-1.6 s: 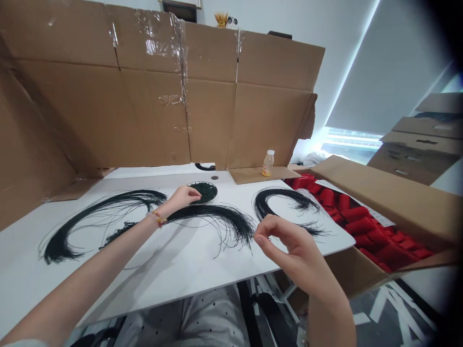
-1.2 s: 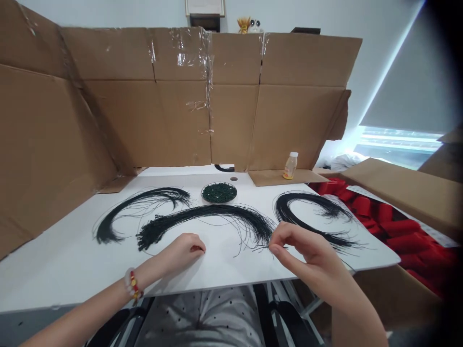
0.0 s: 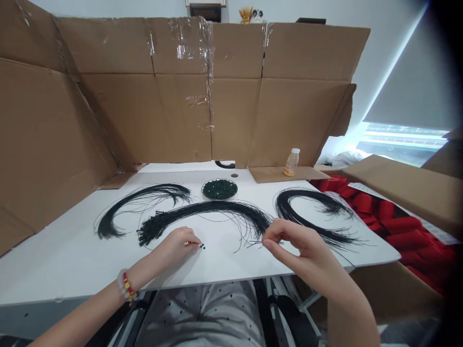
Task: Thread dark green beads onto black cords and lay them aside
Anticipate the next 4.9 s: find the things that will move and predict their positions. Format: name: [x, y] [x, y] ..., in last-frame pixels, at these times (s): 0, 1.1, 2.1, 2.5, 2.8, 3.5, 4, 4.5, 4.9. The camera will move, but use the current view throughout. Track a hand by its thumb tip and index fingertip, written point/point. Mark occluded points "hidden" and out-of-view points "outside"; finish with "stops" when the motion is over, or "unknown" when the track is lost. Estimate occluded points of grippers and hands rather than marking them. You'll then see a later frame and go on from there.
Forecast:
black cord: [261, 242] [259, 241] [234, 242] [232, 243] [228, 239] [225, 232] [224, 241] [226, 241] [228, 241]
left hand: [196, 245]/[201, 249] [221, 196]/[220, 192] [194, 247]/[199, 250] [199, 245]/[204, 250] [201, 243]/[203, 252] [208, 242]/[206, 244] [218, 242]/[216, 247] [222, 241]/[219, 250] [224, 241]/[222, 248]
right hand: [266, 240]/[269, 250] [263, 240]/[267, 248] [237, 243]/[240, 250] [235, 245]/[239, 251] [229, 238]/[235, 246] [225, 231]/[231, 239] [223, 238]/[230, 248] [227, 239]/[232, 250] [230, 239]/[234, 250]

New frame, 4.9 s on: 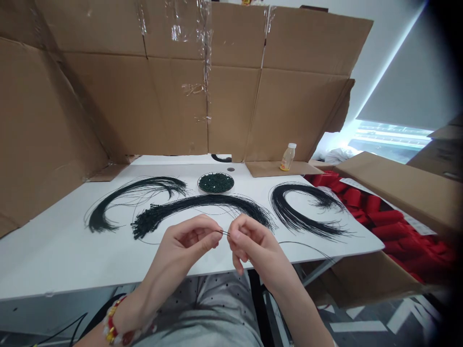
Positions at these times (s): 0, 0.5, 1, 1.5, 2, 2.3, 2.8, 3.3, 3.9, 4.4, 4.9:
black cord: [226, 233] [249, 219] [241, 222] [221, 234] [225, 241] [226, 242] [226, 240] [226, 240] [226, 236] [227, 237] [233, 234]
dark green bead: hidden [197, 239] [195, 238] [209, 232] [215, 233] [215, 234] [217, 234] [217, 234] [218, 231] [219, 232] [225, 231]
left hand: [223, 233]/[221, 240] [194, 231]/[195, 234] [200, 238]/[201, 243] [212, 230]/[213, 238] [216, 231]/[219, 234] [217, 231]/[220, 235] [220, 231]/[218, 236] [217, 232]/[218, 240] [222, 229]/[221, 245] [222, 229]/[221, 249] [222, 236]/[225, 238]
right hand: [229, 231]/[233, 242] [248, 217]/[252, 229] [241, 219]/[245, 230] [223, 235]/[226, 243] [225, 246]/[231, 252] [228, 246]/[232, 252] [227, 246]/[231, 251] [226, 247]/[232, 252] [228, 239]/[232, 248] [227, 241]/[233, 250] [233, 234]/[237, 243]

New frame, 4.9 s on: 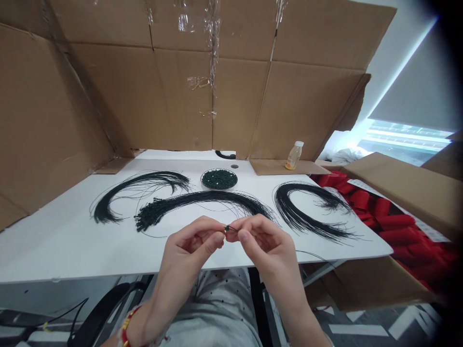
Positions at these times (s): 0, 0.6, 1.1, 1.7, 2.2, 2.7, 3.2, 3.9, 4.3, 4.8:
black cord: [235, 230] [229, 238] [230, 240] [228, 241] [226, 239] [228, 237] [227, 240] [227, 239] [227, 241] [228, 245]
dark green bead: [227, 227] [223, 234] [220, 234] [219, 234] [217, 234] [233, 238] [233, 242] [233, 241] [233, 245] [233, 249]
left hand: [224, 233]/[227, 235] [225, 234]/[226, 235] [223, 230]/[227, 229] [222, 230]/[227, 235] [221, 233]/[225, 240] [220, 231]/[219, 220] [219, 227]/[220, 234] [217, 226]/[224, 233] [220, 234]/[220, 238] [223, 239]/[219, 240]
right hand: [236, 231]/[240, 240] [228, 242]/[233, 248] [230, 247]/[237, 252] [230, 248]/[232, 252] [229, 243]/[231, 251] [234, 239]/[240, 249] [232, 246]/[240, 256] [232, 245]/[240, 254] [233, 251]/[241, 259] [232, 255]/[241, 265]

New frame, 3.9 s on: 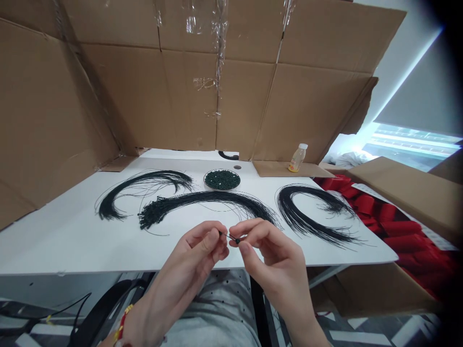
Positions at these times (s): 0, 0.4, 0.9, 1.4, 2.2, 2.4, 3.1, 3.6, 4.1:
black cord: [231, 238] [232, 240] [232, 245] [234, 245] [232, 247] [233, 247] [248, 225] [238, 223] [223, 238]
dark green bead: [237, 241] [238, 244] [237, 248] [238, 249] [235, 249] [233, 246] [251, 225] [241, 223] [223, 238]
dark green bead: [220, 233] [223, 236] [224, 240] [226, 241] [226, 242] [228, 242] [248, 223] [238, 222] [220, 236]
left hand: [222, 226]/[228, 232] [225, 233]/[225, 237] [228, 238]/[224, 239] [231, 241]/[225, 241] [228, 241]/[223, 237] [231, 244]/[226, 239] [206, 233]/[209, 237] [208, 228]/[210, 233] [213, 225]/[215, 235]
right hand: [236, 245]/[245, 254] [237, 250]/[245, 259] [236, 255]/[246, 265] [238, 255]/[246, 265] [236, 254]/[246, 266] [235, 251]/[241, 261] [256, 226]/[259, 239] [242, 226]/[247, 236] [224, 239]/[228, 248]

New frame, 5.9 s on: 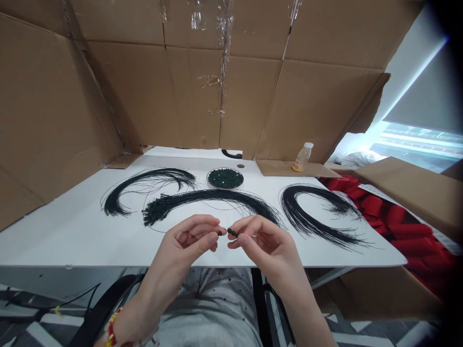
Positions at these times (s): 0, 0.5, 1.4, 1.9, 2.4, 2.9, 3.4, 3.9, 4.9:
black cord: [237, 236] [233, 245] [233, 243] [231, 243] [233, 243] [235, 243] stops
dark green bead: [236, 235] [231, 244] [231, 242] [230, 242] [231, 243] [232, 242] stops
dark green bead: [233, 233] [228, 242] [227, 240] stops
dark green bead: [229, 230] [224, 239] [224, 238] [223, 239] [223, 239] [224, 240] [224, 240] [225, 241] [226, 237]
left hand: [222, 231]/[218, 223] [220, 230]/[216, 231] [224, 232]/[220, 232] [222, 234]/[219, 234] [219, 237]/[221, 236] [217, 239]/[223, 239] stops
right hand: [236, 236]/[242, 248] [231, 246]/[240, 258] [231, 246]/[240, 257] [233, 246]/[241, 259] [234, 247]/[243, 260] [235, 244]/[239, 253] [234, 246]/[240, 255] [233, 246]/[237, 253] [232, 244]/[234, 235]

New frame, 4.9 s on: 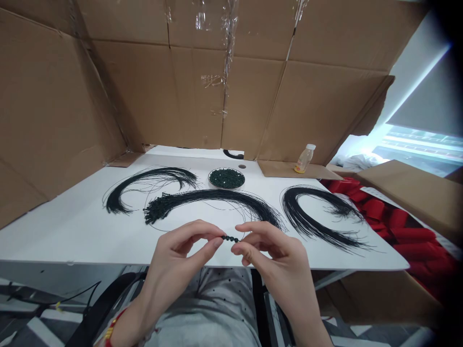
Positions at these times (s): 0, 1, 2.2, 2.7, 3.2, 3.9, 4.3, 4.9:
black cord: [239, 241] [229, 244] [240, 223] [236, 224] [233, 234] [235, 236] stops
dark green bead: [236, 240] hidden hidden hidden hidden [261, 253] stops
dark green bead: hidden hidden [215, 229] [221, 221] [224, 230] [227, 231] stops
left hand: [220, 238]/[223, 240] [222, 241]/[222, 253] [213, 228]/[217, 232] [221, 222]/[222, 226] [224, 226]/[226, 231] [229, 227]/[231, 234] [230, 227]/[231, 236] [230, 231]/[230, 238]
right hand: [234, 244]/[235, 235] [228, 247]/[229, 250] [241, 223]/[246, 232] [238, 223]/[242, 232] [234, 238]/[239, 245] [237, 240]/[244, 248] stops

